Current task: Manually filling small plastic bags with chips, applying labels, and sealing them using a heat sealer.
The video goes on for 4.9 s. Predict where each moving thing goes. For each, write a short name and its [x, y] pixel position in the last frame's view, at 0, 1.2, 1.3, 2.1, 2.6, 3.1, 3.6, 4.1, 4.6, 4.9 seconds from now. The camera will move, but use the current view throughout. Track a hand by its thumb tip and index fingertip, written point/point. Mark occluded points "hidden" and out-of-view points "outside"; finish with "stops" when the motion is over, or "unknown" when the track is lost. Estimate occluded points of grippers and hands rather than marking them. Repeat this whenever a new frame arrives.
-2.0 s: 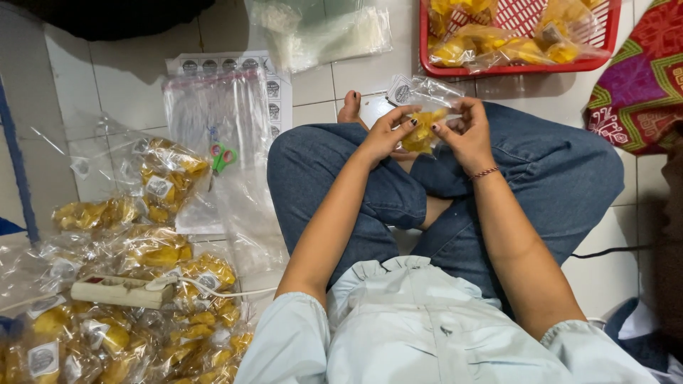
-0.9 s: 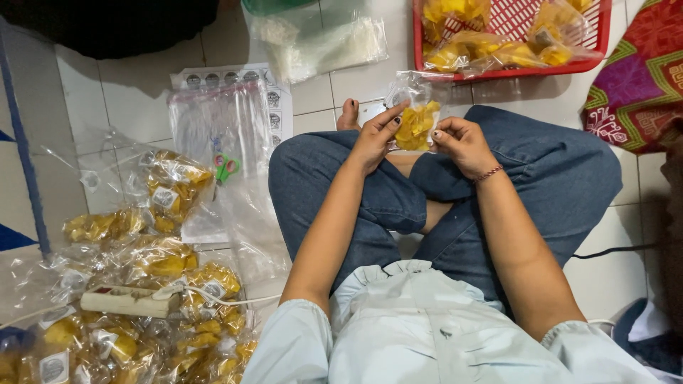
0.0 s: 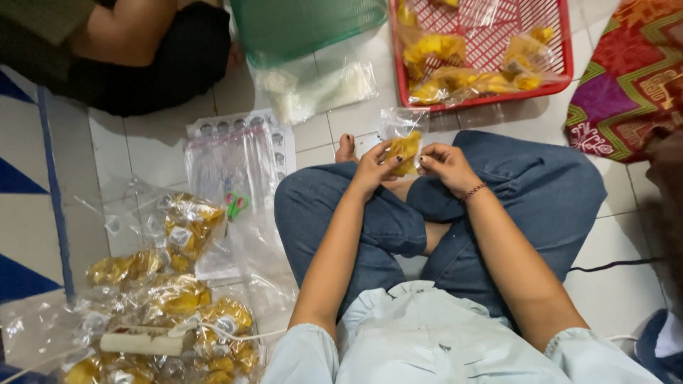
small clear bag of yellow chips with label: [402, 151] [407, 154] [407, 155] [397, 143] [416, 153] [421, 149] [417, 149] [407, 161] [438, 120] [495, 9]
left hand: [399, 158]/[391, 143] [391, 156]/[391, 158] [392, 156]/[391, 157] [380, 150]/[382, 147] [408, 169]/[408, 168] [416, 172]/[412, 173] [418, 170]/[419, 166] [401, 164]/[400, 152] [397, 160]/[390, 138] [413, 167]/[416, 158]
right hand: [420, 157]/[419, 155] [425, 164]/[423, 164] [426, 163]/[423, 165] [433, 155]/[428, 150] [423, 160]/[424, 153] [423, 156]/[427, 156] [426, 156]/[428, 153] [430, 153]/[436, 130] [463, 121]/[458, 117] [523, 18]/[519, 10]

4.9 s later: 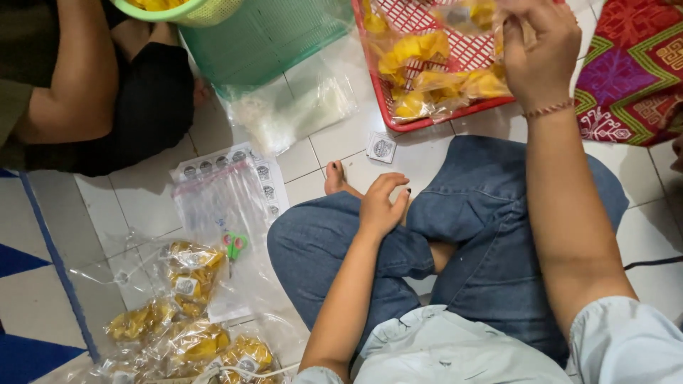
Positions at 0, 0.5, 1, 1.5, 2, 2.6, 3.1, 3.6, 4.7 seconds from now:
small clear bag of yellow chips with label: [472, 14] [455, 52] stops
small clear bag of yellow chips: [525, 29] [525, 29] [525, 29] [541, 8] hidden hidden [415, 121] [384, 181] [295, 169]
left hand: [404, 194]/[407, 183] [403, 191]/[406, 181] [405, 190]/[408, 181] [404, 194]/[406, 187] [401, 193]/[402, 184] [401, 192]/[402, 183] [414, 190]/[360, 153] [403, 194]/[376, 170] [319, 174]/[283, 170]
right hand: [508, 21]/[501, 13] [477, 61]/[475, 56] [568, 14]/outside [555, 2]/outside [538, 44]/[537, 41] [505, 18]/outside [424, 155]/[418, 130] [398, 221]/[441, 199] [406, 181]/[403, 162]

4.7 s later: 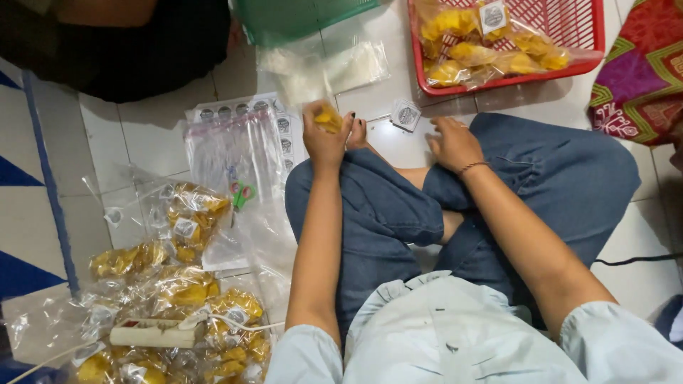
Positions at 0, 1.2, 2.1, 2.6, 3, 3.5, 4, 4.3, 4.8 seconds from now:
small clear bag of yellow chips: [327, 117] [349, 119] [355, 118] [359, 125] [370, 131] [372, 136] [360, 140] [365, 140] [384, 140]
square white label with round logo: hidden hidden [405, 117] [424, 136] [432, 136] [432, 139] [436, 140] [431, 147] [447, 133]
left hand: [357, 116]/[323, 106] [372, 123]/[349, 106] [373, 129]/[352, 110] [370, 136]/[352, 113] [372, 143]/[367, 128] [376, 137]/[362, 128] [362, 127]/[352, 107] [383, 139]/[360, 112] [399, 154]/[385, 126]
right hand: [433, 142]/[432, 123] [405, 121]/[406, 128] [423, 122]/[421, 115] [428, 144]/[425, 133] [437, 144]/[441, 137] [442, 143]/[447, 136] [446, 138]/[448, 135] [439, 147]/[438, 147] [462, 126]/[463, 122]

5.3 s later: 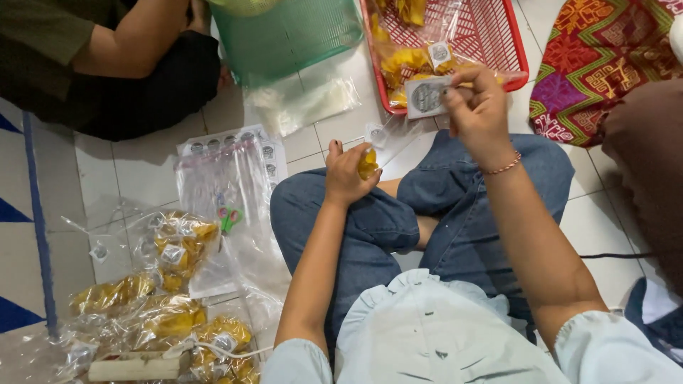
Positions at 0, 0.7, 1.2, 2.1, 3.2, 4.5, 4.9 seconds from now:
small clear bag of yellow chips: [368, 163] [369, 163] [368, 162] [370, 161] [376, 144] [381, 153] [383, 151]
square white label with round logo: [427, 97] [415, 122] [428, 137] hidden [419, 142] stops
left hand: [376, 170]/[369, 143] [376, 173]/[369, 141] [375, 175]/[370, 143] [375, 173]/[370, 142] [370, 157]/[361, 147] [378, 160]/[371, 151] [372, 162]/[364, 152]
right hand: [445, 95]/[454, 84] [433, 118]/[430, 109] [438, 132]/[440, 125] [406, 172]/[397, 153] [438, 148]/[429, 133] [430, 144]/[429, 139] [429, 143]/[429, 137]

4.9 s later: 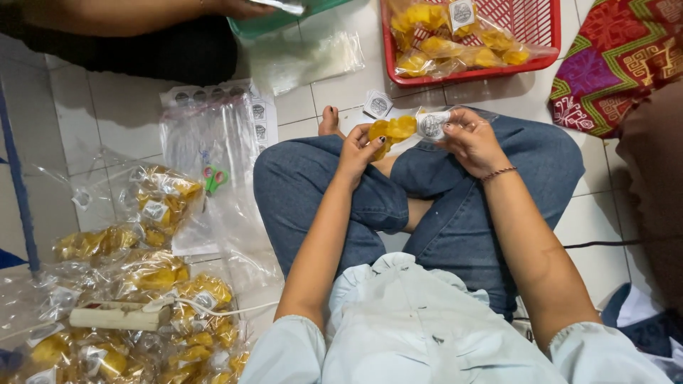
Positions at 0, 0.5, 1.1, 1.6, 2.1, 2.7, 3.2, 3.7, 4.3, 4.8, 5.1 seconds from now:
small clear bag of yellow chips: [394, 129] [392, 131] [392, 133] [390, 132] [388, 133] [390, 133] [393, 133] [395, 134] [388, 124] [395, 139] [407, 197]
square white label with round logo: [432, 126] [427, 126] [427, 129] [423, 129] [420, 130] [421, 131] [424, 131] [428, 125] [425, 121] [431, 142] [444, 204]
left hand: [381, 139]/[373, 127] [382, 140]/[375, 126] [384, 143]/[376, 128] [382, 140]/[374, 127] [380, 140]/[372, 127] [382, 141]/[374, 126] [388, 143]/[379, 129] [390, 145]/[382, 130] [386, 136]/[379, 121] [398, 156]/[386, 132] [409, 216]/[395, 187]
right hand: [447, 125]/[448, 118] [439, 126]/[442, 119] [438, 126]/[443, 120] [435, 127]/[439, 121] [432, 131]/[436, 123] [433, 124]/[438, 119] [436, 123]/[440, 118] [433, 126]/[441, 115] [436, 122]/[441, 112] [449, 137]/[453, 131] [451, 223]/[459, 199]

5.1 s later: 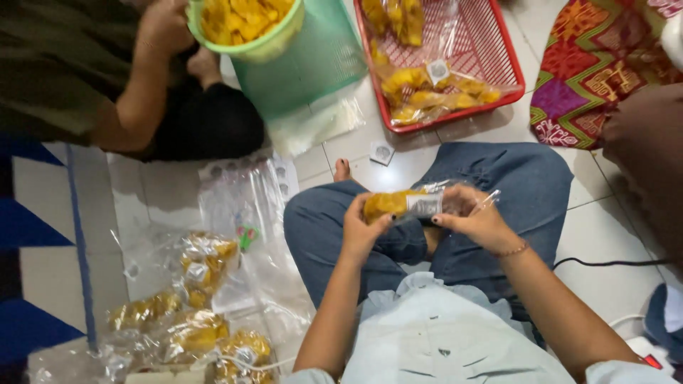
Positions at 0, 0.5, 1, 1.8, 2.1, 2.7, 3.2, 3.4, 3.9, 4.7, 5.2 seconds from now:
small clear bag of yellow chips: [391, 204] [390, 254] [389, 273] [386, 258] [382, 223] [377, 196] [376, 169] [376, 163] [384, 151] [371, 159] [380, 185]
square white label with round logo: [424, 205] [423, 252] [428, 272] [416, 259] [418, 225] [404, 208] [404, 175] [400, 172] [406, 155] [388, 161] [383, 188]
left hand: [394, 220]/[379, 197] [397, 268]/[379, 247] [398, 290]/[380, 262] [390, 267]/[378, 243] [386, 236]/[379, 213] [381, 216]/[377, 184] [374, 180]/[372, 157] [377, 175]/[373, 155] [391, 166]/[380, 146] [372, 170]/[361, 153] [370, 195]/[362, 161]
right hand: [433, 221]/[436, 199] [443, 258]/[442, 248] [440, 277]/[442, 269] [427, 251]/[428, 244] [434, 231]/[446, 219] [430, 210]/[450, 201] [423, 187]/[431, 177] [421, 183]/[424, 171] [433, 159]/[444, 146] [511, 132]/[507, 124] [472, 185]/[452, 146]

